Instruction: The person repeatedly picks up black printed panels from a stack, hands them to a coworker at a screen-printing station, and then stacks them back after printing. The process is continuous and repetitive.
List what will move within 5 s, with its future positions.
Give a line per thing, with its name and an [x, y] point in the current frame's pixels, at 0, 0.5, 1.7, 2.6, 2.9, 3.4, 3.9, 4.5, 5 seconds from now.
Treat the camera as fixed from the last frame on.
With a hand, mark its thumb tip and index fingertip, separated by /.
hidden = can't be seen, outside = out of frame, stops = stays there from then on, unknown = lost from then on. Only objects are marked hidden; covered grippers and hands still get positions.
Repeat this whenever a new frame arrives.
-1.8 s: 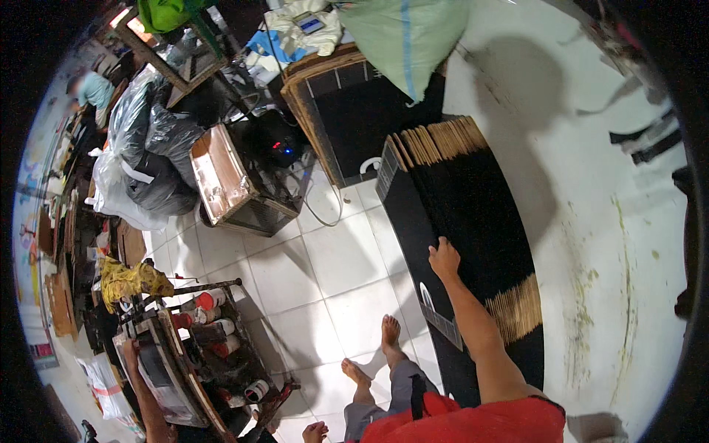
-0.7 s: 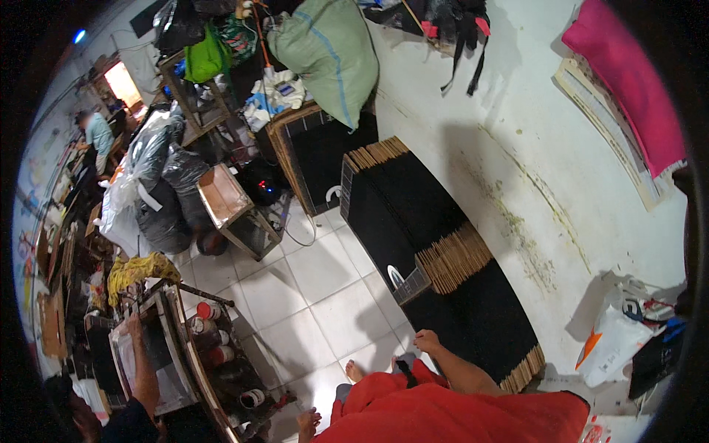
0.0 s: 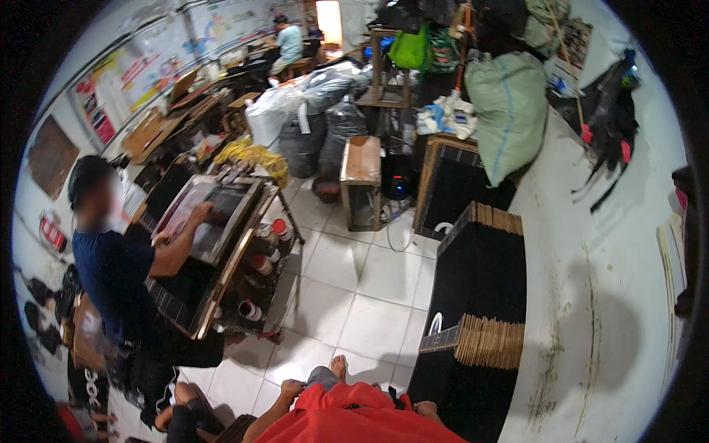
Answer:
black printed panel on board: [186, 277] [186, 277] [187, 235] [282, 260] [353, 238] [390, 278] [327, 340] [402, 379] [423, 386]
left hand: [306, 387]/[303, 387] [296, 394]/[300, 391] [183, 330]/[184, 333] [214, 254]/[203, 246] [262, 157]/[247, 144] [322, 216]/[314, 202] [346, 372]/[351, 361] [253, 388]/[252, 379] [255, 391]/[252, 388]
right hand: [417, 404]/[414, 405] [414, 380]/[414, 380] [230, 277]/[232, 282] [329, 330]/[334, 316] [387, 374]/[397, 353] [337, 417]/[339, 409] [352, 385]/[361, 378] [390, 407]/[397, 406] [414, 417]/[417, 418]

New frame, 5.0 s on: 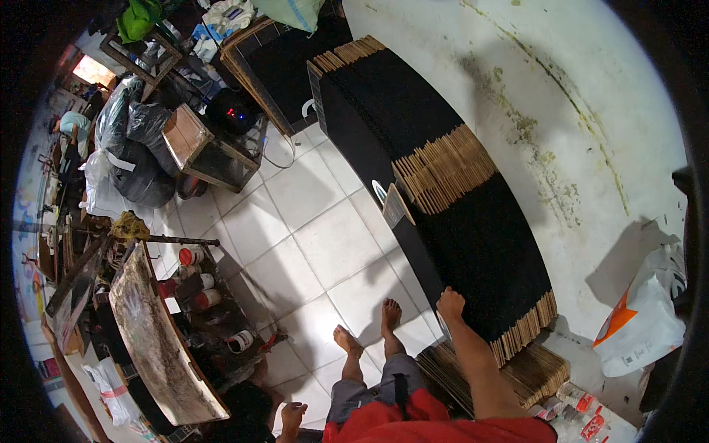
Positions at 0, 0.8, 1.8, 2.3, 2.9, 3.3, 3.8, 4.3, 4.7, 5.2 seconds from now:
black printed panel on board: [422, 266] [426, 261] [427, 264] [425, 260] [419, 247] stops
left hand: [305, 407]/[301, 406] [306, 403]/[304, 403] [311, 385]/[310, 385] [319, 389]/[320, 391] [309, 377]/[311, 380] [310, 371]/[312, 374] [306, 366]/[310, 368] [322, 367]/[324, 369] [320, 372]/[323, 373] [319, 381]/[318, 379]
right hand: [444, 296]/[447, 295] [455, 291]/[458, 288] [452, 301]/[456, 292] [443, 305]/[448, 292] [437, 330]/[445, 315] [440, 326]/[449, 313] [446, 317]/[452, 306] [438, 297]/[441, 291] [410, 265]/[411, 260] [397, 281]/[398, 279]

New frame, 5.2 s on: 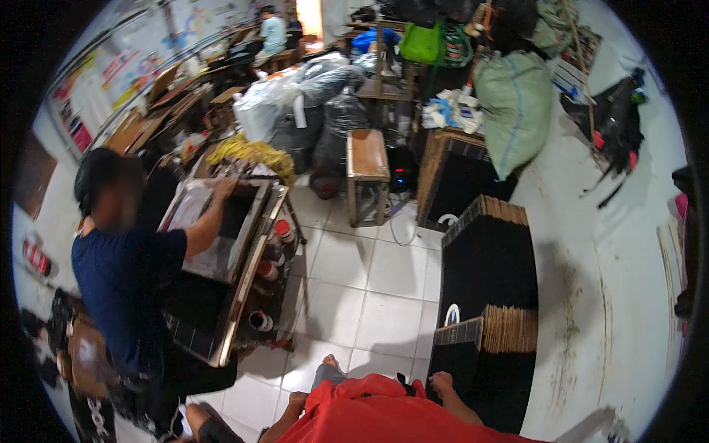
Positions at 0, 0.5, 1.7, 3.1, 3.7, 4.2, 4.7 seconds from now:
black printed panel on board: [199, 297] [199, 297] [199, 297] [170, 232] [199, 253] [371, 263] [462, 198]
left hand: [309, 401]/[309, 399] [279, 348]/[282, 350] [285, 385]/[285, 389] [205, 363]/[208, 370] [180, 360]/[176, 365] [262, 244]/[248, 235] [358, 94]/[343, 103]
right hand: [430, 377]/[430, 376] [406, 387]/[409, 384] [413, 361]/[413, 359] [284, 319]/[286, 316] [264, 288]/[265, 281] [423, 344]/[423, 325] [453, 354]/[459, 334]

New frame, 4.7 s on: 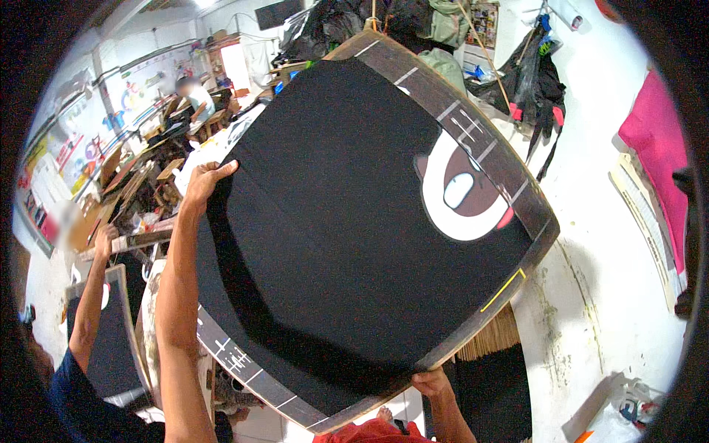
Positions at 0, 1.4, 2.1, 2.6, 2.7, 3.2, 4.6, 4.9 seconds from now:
black printed panel on board: [360, 233] [401, 307] [421, 292] [420, 292] [420, 293] [418, 288] stops
left hand: [236, 167]/[228, 178] [289, 415]/[284, 419] [309, 421]/[310, 424] [317, 400]/[318, 404] [316, 400]/[317, 404] [311, 391]/[311, 394] [319, 414]/[318, 415] [326, 441]/outside
right hand: [411, 380]/[412, 359] [411, 306]/[415, 302] [430, 281]/[434, 280] [430, 284]/[434, 281] [430, 283]/[435, 281] [424, 289]/[433, 283] [432, 402]/[434, 406] [433, 407]/[434, 407]

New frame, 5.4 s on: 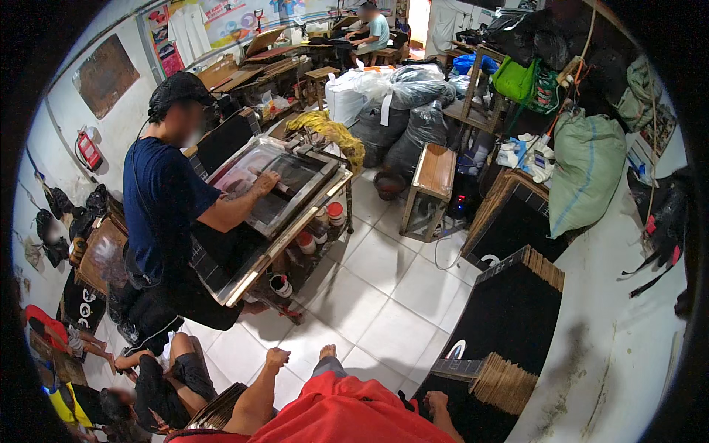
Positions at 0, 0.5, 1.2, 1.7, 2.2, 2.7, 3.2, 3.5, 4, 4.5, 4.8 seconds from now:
black printed panel on board: [227, 249] [227, 249] [227, 249] [238, 239] [247, 179] [287, 202] [435, 318] [531, 386] [550, 415] outside [415, 435]
left hand: [289, 353]/[287, 355] [224, 308]/[226, 312] [219, 299]/[226, 300] [225, 303]/[227, 303] [206, 284]/[203, 284] [207, 272]/[197, 272] [332, 236]/[329, 222] [457, 162]/[444, 131] [572, 182]/[554, 181] outside/[458, 435] [400, 439]/[417, 434]
right hand: [428, 393]/[426, 393] [389, 370]/[391, 369] [382, 358]/[385, 357] [376, 341]/[379, 340] [282, 217]/[279, 219] [332, 270]/[337, 263] [419, 404]/[434, 393] outside outside outside outside

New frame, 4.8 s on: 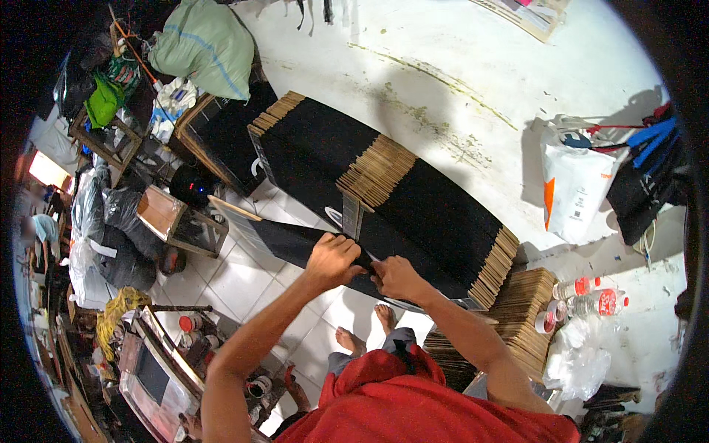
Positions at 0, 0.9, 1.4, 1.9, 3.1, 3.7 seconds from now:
black printed panel on board: [327, 257] [387, 258] [387, 249] [383, 247] hidden hidden
left hand: [361, 268]/[355, 253] [352, 377]/[339, 374] [344, 371]/[332, 369] [342, 371]/[331, 370] [241, 407]/[247, 400] [235, 414]/[237, 414]
right hand: [375, 278]/[379, 270] [415, 277]/[417, 275] [417, 267]/[421, 267] [417, 266]/[422, 264] [173, 294]/[170, 286] [150, 318]/[154, 307]

